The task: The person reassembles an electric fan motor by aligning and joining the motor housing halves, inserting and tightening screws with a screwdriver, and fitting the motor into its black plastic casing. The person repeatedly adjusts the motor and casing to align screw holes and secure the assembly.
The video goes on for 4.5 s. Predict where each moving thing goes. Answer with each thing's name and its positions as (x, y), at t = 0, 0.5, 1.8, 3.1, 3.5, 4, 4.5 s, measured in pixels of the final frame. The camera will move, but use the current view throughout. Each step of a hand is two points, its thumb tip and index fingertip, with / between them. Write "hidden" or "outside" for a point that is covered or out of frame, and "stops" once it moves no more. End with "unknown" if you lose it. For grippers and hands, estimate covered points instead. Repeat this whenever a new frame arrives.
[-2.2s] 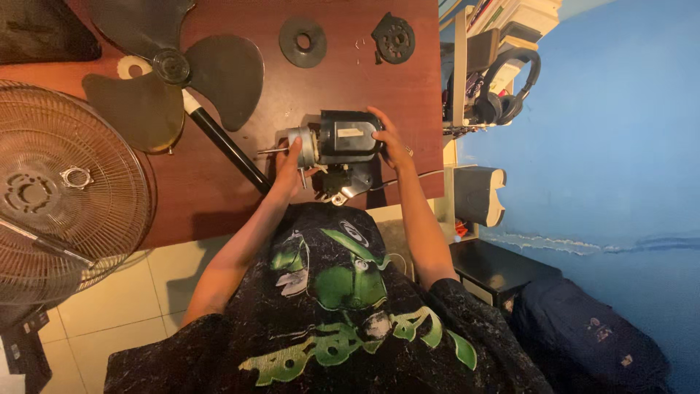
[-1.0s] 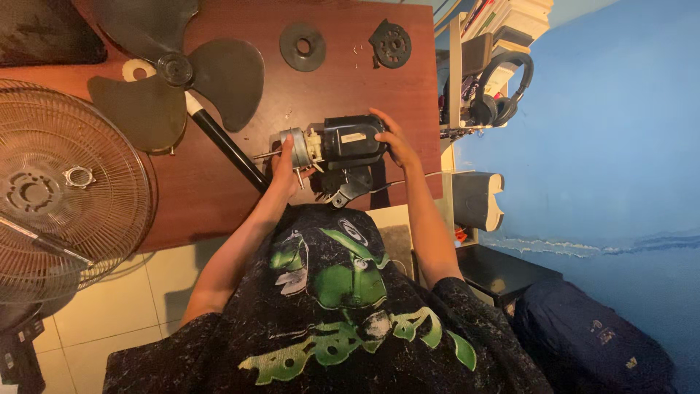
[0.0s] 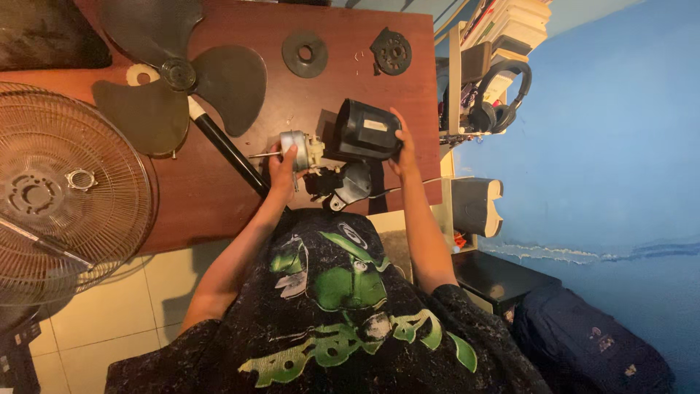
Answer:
black plastic motor casing: (367, 130) (377, 124) (372, 140) (333, 153) (332, 152) (325, 154) (319, 154)
left hand: (293, 149)/(287, 141) (323, 162)/(294, 136) (278, 148)/(287, 147) (285, 152)/(289, 149) (280, 150)/(292, 155) (279, 149)/(296, 153) (284, 147)/(284, 154)
right hand: (400, 132)/(391, 111) (409, 139)/(385, 125) (405, 154)/(397, 136) (352, 151)/(355, 127) (351, 150)/(353, 127) (343, 147)/(344, 122) (336, 151)/(340, 126)

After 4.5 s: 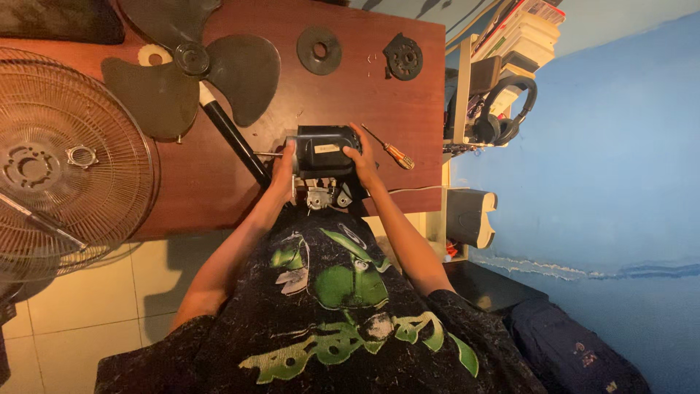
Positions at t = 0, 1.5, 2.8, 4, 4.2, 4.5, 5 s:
black plastic motor casing: (327, 151) (366, 117) (298, 100) (260, 89) (268, 91) (296, 83) (302, 71)
left hand: (291, 141)/(289, 148) (275, 142)/(282, 144) (272, 147)/(272, 148) (280, 145)/(285, 152) (283, 145)/(280, 154) (276, 148)/(280, 151) (278, 152)/(281, 155)
right hand: (345, 149)/(350, 125) (390, 129)/(364, 125) (323, 104)/(315, 105) (262, 89)/(260, 53) (280, 82)/(278, 63) (321, 85)/(324, 82) (314, 91)/(322, 82)

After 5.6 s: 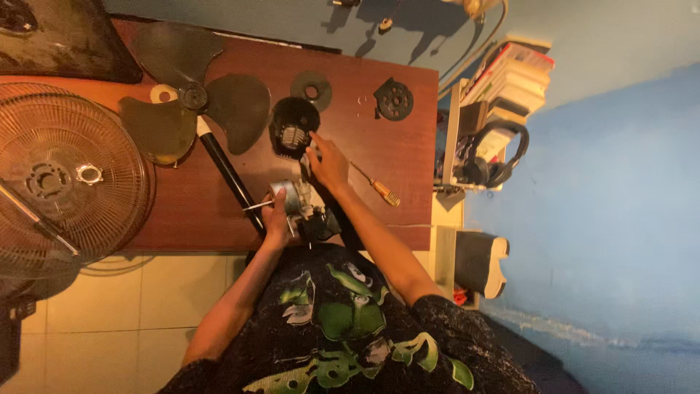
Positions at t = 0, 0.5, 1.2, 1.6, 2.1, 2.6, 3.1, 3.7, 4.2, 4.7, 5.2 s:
silver fan motor assembly: (291, 198) (287, 183) (317, 167) (376, 164) (381, 166) (364, 178) (367, 180) (380, 177) (385, 174) (378, 171) (380, 167)
black plastic motor casing: (294, 126) (337, 122) stops
left hand: (283, 192)/(284, 190) (281, 179)/(271, 176) (321, 198)/(293, 163) (324, 143)/(312, 126) (331, 151)/(317, 135) (349, 211)/(342, 187) (350, 213)/(340, 187) (348, 207)/(341, 185) (339, 196)/(335, 181) (336, 192)/(331, 176) (333, 192)/(331, 200)
right hand: (310, 151)/(313, 135) (296, 208)/(317, 174) (333, 180)/(321, 169) (395, 179)/(366, 167) (399, 184)/(367, 172) (376, 197)/(365, 183) (361, 198)/(381, 172) (369, 186)/(403, 169) (382, 185)/(405, 164) (378, 183)/(398, 162) (383, 173)/(395, 162)

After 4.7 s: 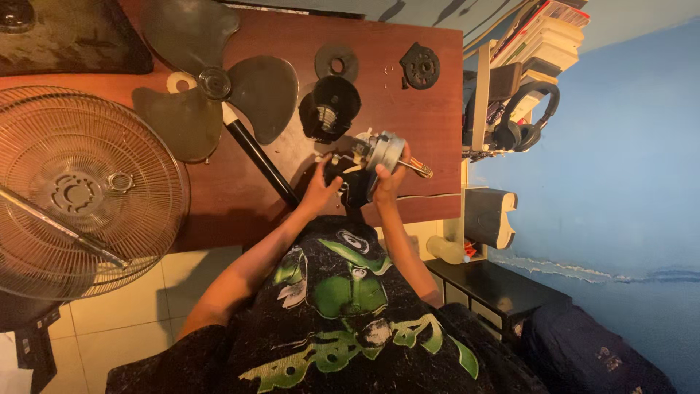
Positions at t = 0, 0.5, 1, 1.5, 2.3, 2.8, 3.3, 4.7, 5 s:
black plastic motor casing: (330, 108) (330, 108) (326, 109) (332, 100) (321, 112) (313, 127) (328, 146) (312, 138) (313, 137)
left hand: (340, 177)/(333, 161) (337, 177)/(336, 184) (303, 108)/(294, 118) (323, 79)/(296, 88) (312, 119)/(297, 112) (303, 132)/(282, 118) (320, 147)/(294, 126) (299, 139)/(274, 130) (298, 138)/(273, 131)
right hand: (381, 167)/(401, 141) (386, 153)/(399, 140) (384, 155)/(402, 141) (388, 158)/(407, 143) (396, 157)/(402, 148) (400, 160)/(391, 150) (389, 159)/(381, 153) (396, 156)/(390, 147) (394, 157)/(388, 151)

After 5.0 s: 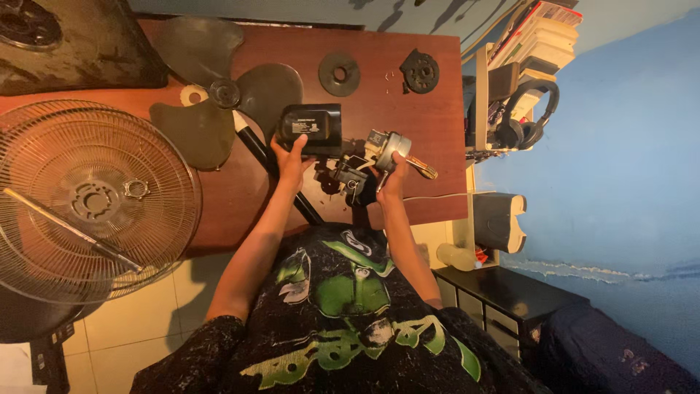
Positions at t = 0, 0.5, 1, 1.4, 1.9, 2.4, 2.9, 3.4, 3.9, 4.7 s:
silver fan motor assembly: (389, 150) (378, 147) (370, 145) (368, 143) (366, 144) (384, 148) (373, 153) stops
black plastic motor casing: (312, 128) (331, 136) (322, 133) (321, 132) (313, 132) (302, 140) (298, 121) (304, 128) (317, 137) (326, 141)
left hand: (302, 137)/(278, 131) (324, 146)/(295, 127) (315, 141)/(285, 129) (317, 143)/(283, 128) (307, 142)/(277, 132) (281, 133)/(289, 144) (286, 134)/(265, 123) (297, 140)/(271, 124) (309, 147)/(283, 131) (322, 154)/(293, 134)
right hand: (397, 153)/(391, 147) (382, 148)/(378, 144) (374, 146)/(373, 138) (373, 143)/(374, 134) (371, 145)/(374, 135) (391, 152)/(391, 139) (379, 158)/(379, 141) (385, 150)/(370, 144) stops

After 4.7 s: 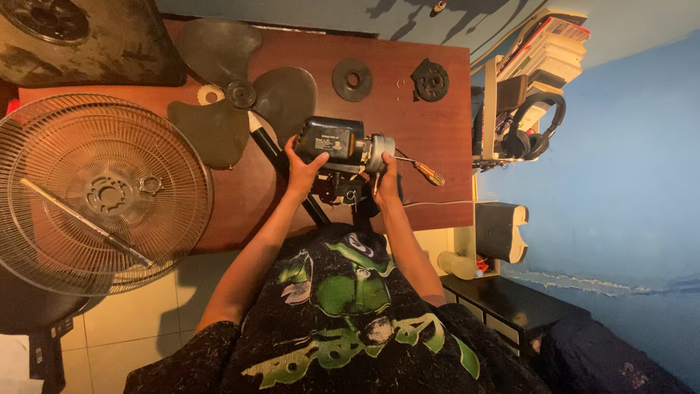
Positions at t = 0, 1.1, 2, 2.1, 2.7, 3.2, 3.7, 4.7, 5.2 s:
silver fan motor assembly: (378, 153) (372, 153) (366, 155) (368, 155) (374, 155) (377, 155) (377, 156) (349, 159) (340, 163)
black plastic motor casing: (330, 143) (332, 147) (317, 143) (310, 143) (305, 145) (308, 152) (318, 156) (302, 160) (302, 160)
left hand: (326, 155)/(298, 136) (328, 158)/(296, 136) (312, 154)/(285, 148) (302, 150)/(280, 150) (293, 151)/(280, 157) (302, 156)/(279, 158) (317, 157)/(288, 157) (339, 155)/(336, 153) (340, 167)/(330, 152)
right hand: (387, 154)/(373, 150) (373, 154)/(360, 154) (375, 155)/(363, 152) (378, 155)/(366, 152) (387, 155)/(372, 151) (389, 156)/(375, 149) (391, 158)/(375, 149) (356, 149)/(349, 156) (343, 150)/(343, 149)

